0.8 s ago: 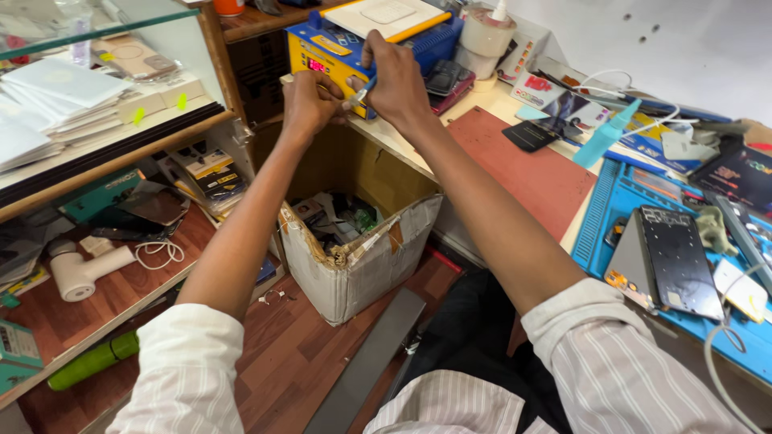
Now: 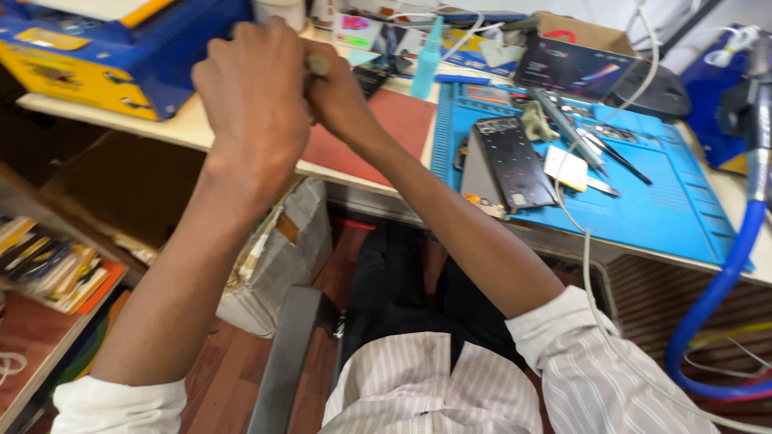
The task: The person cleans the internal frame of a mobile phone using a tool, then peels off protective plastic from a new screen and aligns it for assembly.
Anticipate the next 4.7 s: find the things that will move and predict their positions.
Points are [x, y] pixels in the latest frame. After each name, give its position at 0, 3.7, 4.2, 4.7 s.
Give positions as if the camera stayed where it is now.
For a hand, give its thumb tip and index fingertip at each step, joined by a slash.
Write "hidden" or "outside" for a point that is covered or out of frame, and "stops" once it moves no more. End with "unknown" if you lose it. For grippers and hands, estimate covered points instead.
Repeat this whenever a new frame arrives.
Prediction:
blue-handled double-ended brush: [316, 66] [659, 175] [581, 115] [559, 132]
right hand: [302, 72]/[280, 62] [662, 128]/[627, 132] [570, 90]/[556, 108] [546, 109]/[553, 128]

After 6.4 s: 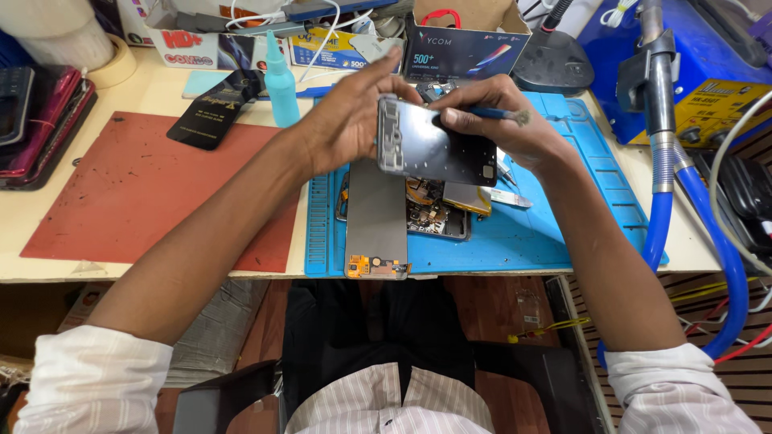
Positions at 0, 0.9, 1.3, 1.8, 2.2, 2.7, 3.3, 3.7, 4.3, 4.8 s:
blue-handled double-ended brush: [489, 113] [536, 97] [517, 111] [444, 169] [438, 182] [434, 195] [440, 176] [443, 183] [441, 197] [459, 150]
black phone inner frame: [437, 142] [437, 134] [415, 144] [410, 136] [413, 135] [409, 136] [408, 132] [406, 132] [406, 135] [405, 145]
left hand: [395, 55]/[417, 100] [417, 76]/[464, 83] [416, 81]/[451, 68] [400, 84]/[431, 68] [402, 85]/[435, 111] [395, 92]/[429, 105] [400, 81]/[439, 79] [393, 78]/[438, 92] [391, 89]/[424, 91] [403, 84]/[426, 118]
right hand: [442, 125]/[432, 119] [523, 53]/[486, 62] [513, 82]/[476, 95] [398, 173]/[401, 164] [400, 190]/[400, 183] [395, 185]/[403, 184] [393, 177]/[404, 181] [393, 176]/[405, 177] [398, 175]/[410, 174] [409, 147]/[418, 148]

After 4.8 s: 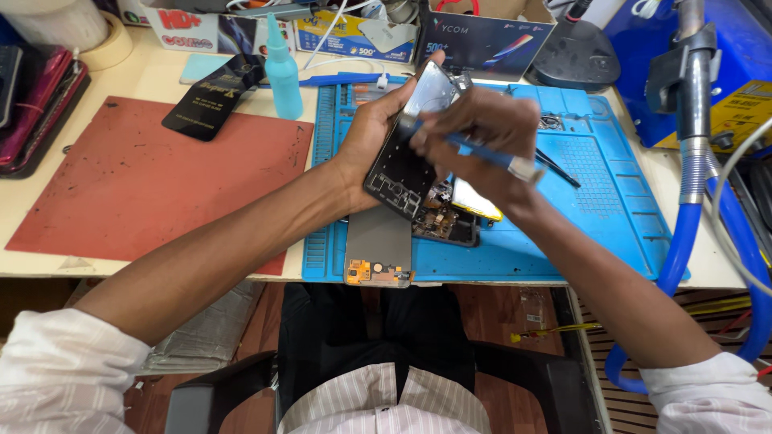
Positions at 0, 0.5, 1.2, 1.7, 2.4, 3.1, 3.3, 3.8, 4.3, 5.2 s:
blue-handled double-ended brush: [470, 147] [475, 145] [483, 146] [482, 142] [485, 135] [476, 166] [491, 147] [505, 116] [507, 114] [494, 126]
black phone inner frame: [414, 141] [414, 142] [414, 143] [410, 148] [410, 151] [410, 155] [412, 163] [414, 167] [413, 166] [414, 151]
left hand: [413, 74]/[437, 111] [419, 73]/[443, 107] [416, 80]/[450, 79] [416, 86]/[450, 81] [410, 90]/[451, 72] [422, 83]/[443, 114] [416, 90]/[453, 103] [422, 83]/[458, 106] [422, 83]/[461, 105] [414, 76]/[457, 92]
right hand: [417, 143]/[427, 143] [424, 144]/[436, 145] [429, 136]/[448, 142] [425, 139]/[443, 145] [430, 138]/[446, 141] [427, 133]/[449, 139] [439, 122]/[460, 130] [449, 118]/[467, 121] [449, 114]/[465, 118] [431, 128]/[447, 133]

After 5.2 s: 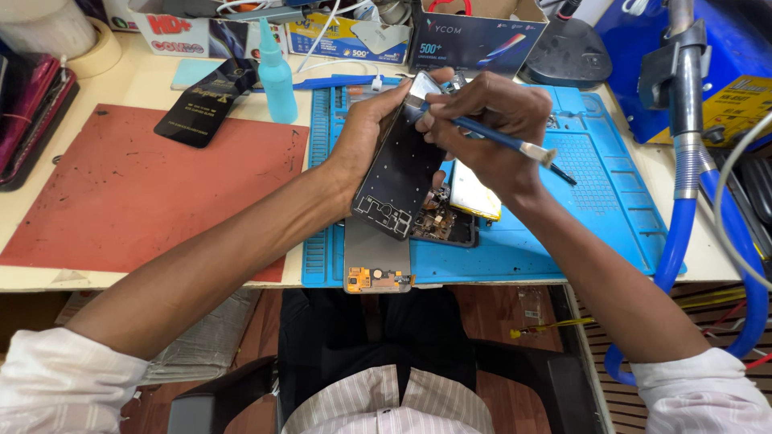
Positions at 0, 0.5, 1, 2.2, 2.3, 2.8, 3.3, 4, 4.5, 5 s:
blue-handled double-ended brush: [482, 130] [451, 176] [449, 174] [445, 191] [466, 162] [452, 184] [440, 192] [448, 187] [444, 199] [477, 123]
black phone inner frame: [404, 156] [401, 150] [398, 142] [399, 152] [403, 148] [398, 151] [399, 139] [400, 148] [399, 162] [400, 162]
left hand: [402, 81]/[445, 96] [394, 77]/[435, 68] [390, 70]/[429, 71] [400, 68]/[445, 56] [401, 72]/[444, 63] [392, 76]/[434, 69] [387, 61]/[434, 52] [397, 80]/[434, 83] [407, 78]/[453, 82] [403, 87]/[444, 97]
right hand: [420, 133]/[436, 137] [405, 151]/[421, 155] [400, 152]/[416, 157] [404, 148]/[418, 150] [405, 144]/[419, 147] [399, 158]/[415, 166] [386, 194]/[396, 195] [398, 175]/[412, 176] [405, 161]/[415, 159] [422, 131]/[431, 130]

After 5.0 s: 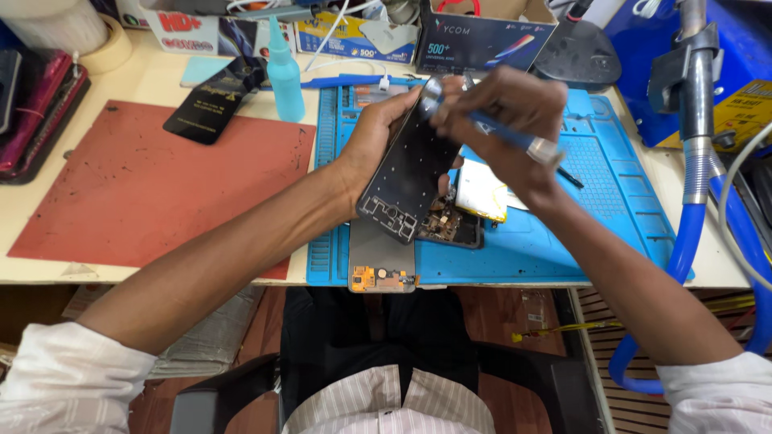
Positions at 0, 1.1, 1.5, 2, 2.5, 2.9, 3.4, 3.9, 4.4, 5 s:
blue-handled double-ended brush: [492, 125] [485, 121] [482, 134] [476, 139] [493, 147] [531, 107] [510, 123] [477, 146] [482, 144] [494, 133]
black phone inner frame: [411, 163] [412, 174] [424, 195] [418, 192] [421, 194] [429, 192] [415, 181] [418, 198] stops
left hand: [417, 87]/[458, 98] [404, 67]/[449, 104] [393, 93]/[452, 124] [385, 85]/[450, 125] [388, 81]/[448, 132] [390, 76]/[468, 123] [359, 70]/[429, 95] [371, 77]/[430, 112] [373, 73]/[425, 112] [373, 77]/[431, 116]
right hand: [435, 132]/[445, 131] [441, 113]/[451, 106] [428, 128]/[438, 123] [427, 127]/[439, 125] [433, 124]/[441, 123] [478, 87]/[487, 91] [456, 110]/[466, 99] [435, 125]/[444, 122] [440, 126]/[453, 125] [440, 125]/[455, 124]

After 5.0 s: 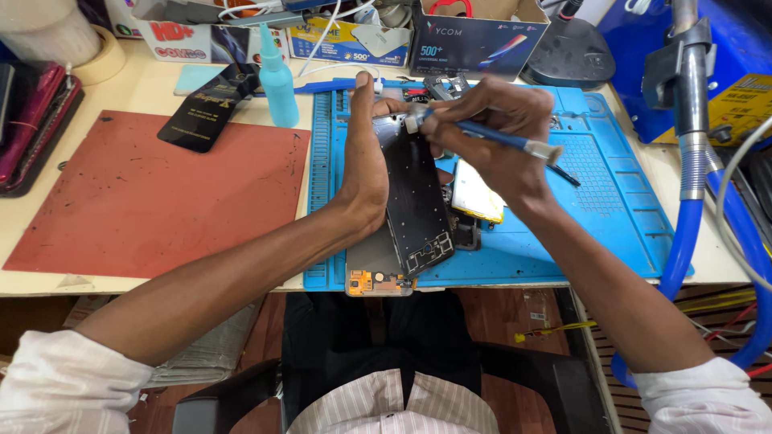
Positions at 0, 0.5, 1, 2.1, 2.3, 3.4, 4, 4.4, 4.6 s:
blue-handled double-ended brush: [485, 133] [476, 141] [480, 137] [512, 121] [512, 134] [464, 173] [455, 172] [456, 172] [456, 155]
black phone inner frame: [411, 194] [411, 195] [412, 193] [439, 135] [446, 155] [420, 142] [420, 142] [416, 133] [411, 131]
left hand: [361, 80]/[422, 116] [358, 77]/[418, 114] [360, 77]/[418, 111] [350, 51]/[438, 72] [405, 58]/[462, 95] [413, 101]/[452, 66] [412, 101]/[439, 68] [402, 100]/[426, 63] [403, 96]/[428, 53]
right hand: [431, 125]/[445, 125] [427, 125]/[443, 122] [430, 122]/[445, 123] [454, 104]/[452, 108] [450, 120]/[449, 114] [418, 169]/[427, 156] [404, 163]/[414, 159] [407, 154]/[421, 158] [403, 155]/[419, 155]

